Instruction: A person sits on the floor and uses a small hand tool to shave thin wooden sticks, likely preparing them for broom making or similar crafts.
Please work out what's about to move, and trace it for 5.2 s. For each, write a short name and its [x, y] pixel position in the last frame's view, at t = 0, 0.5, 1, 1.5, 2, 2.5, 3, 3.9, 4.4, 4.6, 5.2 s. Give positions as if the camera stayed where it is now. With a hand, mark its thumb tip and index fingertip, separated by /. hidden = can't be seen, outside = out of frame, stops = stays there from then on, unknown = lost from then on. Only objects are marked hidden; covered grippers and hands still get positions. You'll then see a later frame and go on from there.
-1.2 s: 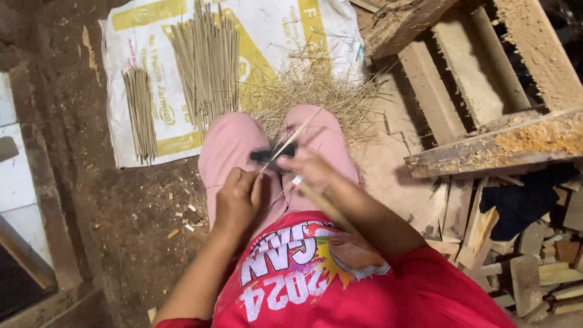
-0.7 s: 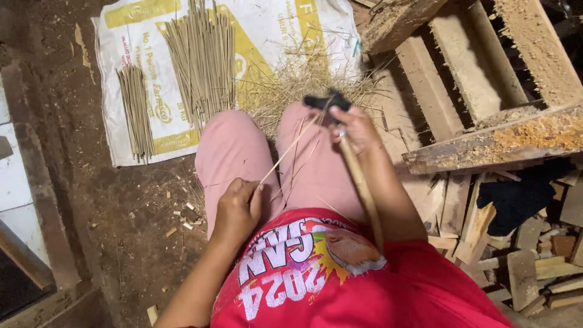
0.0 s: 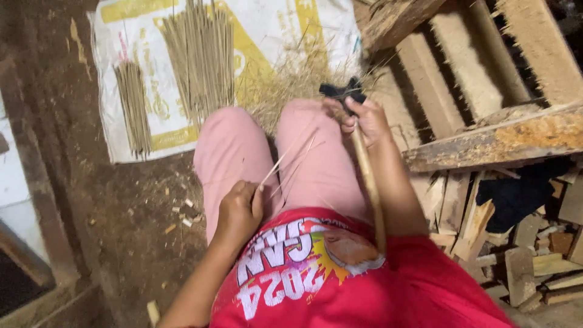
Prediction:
thin wooden stick: [285, 156] [289, 151] [295, 147] [289, 154] [293, 153] [294, 149] [266, 177] [253, 201] [240, 214] [245, 207] [218, 212]
shaving knife with long wooden handle: [366, 170] [351, 184] [327, 207] [331, 200] [360, 168] [352, 175] [329, 196] [330, 207] [368, 179] [330, 208] [348, 187]
left hand: [260, 190]/[261, 192] [264, 190]/[267, 185] [268, 191]/[272, 186] [266, 194]/[273, 189] [266, 198]/[274, 186] [264, 197]/[275, 188] [263, 187]/[267, 179] [270, 186]/[268, 186] [268, 189]/[266, 188] [275, 182]/[272, 183] [230, 181]/[230, 175]
right hand: [350, 100]/[350, 99] [307, 121]/[311, 118] [286, 169]/[286, 164] [290, 158]/[290, 154] [329, 107]/[330, 105] [308, 110]/[302, 103] [285, 153]/[283, 145] [288, 163]/[286, 161] [348, 120]/[347, 119] [288, 165]/[293, 163] [357, 101]/[302, 108]

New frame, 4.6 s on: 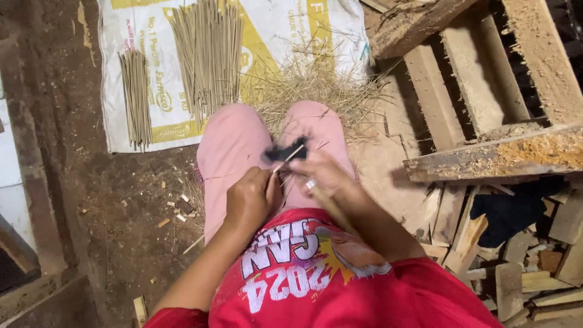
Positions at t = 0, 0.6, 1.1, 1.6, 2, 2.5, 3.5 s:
thin wooden stick: [246, 199] [220, 201] [303, 131] [293, 147] [297, 146] [296, 142] [268, 160]
shaving knife with long wooden handle: [330, 206] [350, 187] [324, 204] [373, 175] [358, 177] [343, 186] [351, 172]
left hand: [277, 176]/[274, 177] [234, 171]/[235, 165] [269, 181]/[274, 178] [256, 190]/[258, 191] [261, 186]/[263, 186] [262, 179]/[263, 177] [226, 200]/[230, 195]
right hand: [292, 161]/[296, 159] [365, 102]/[310, 105] [289, 160]/[285, 147] [357, 96]/[357, 99] [323, 120]/[322, 99] [306, 138]/[304, 132] [328, 111]/[324, 109]

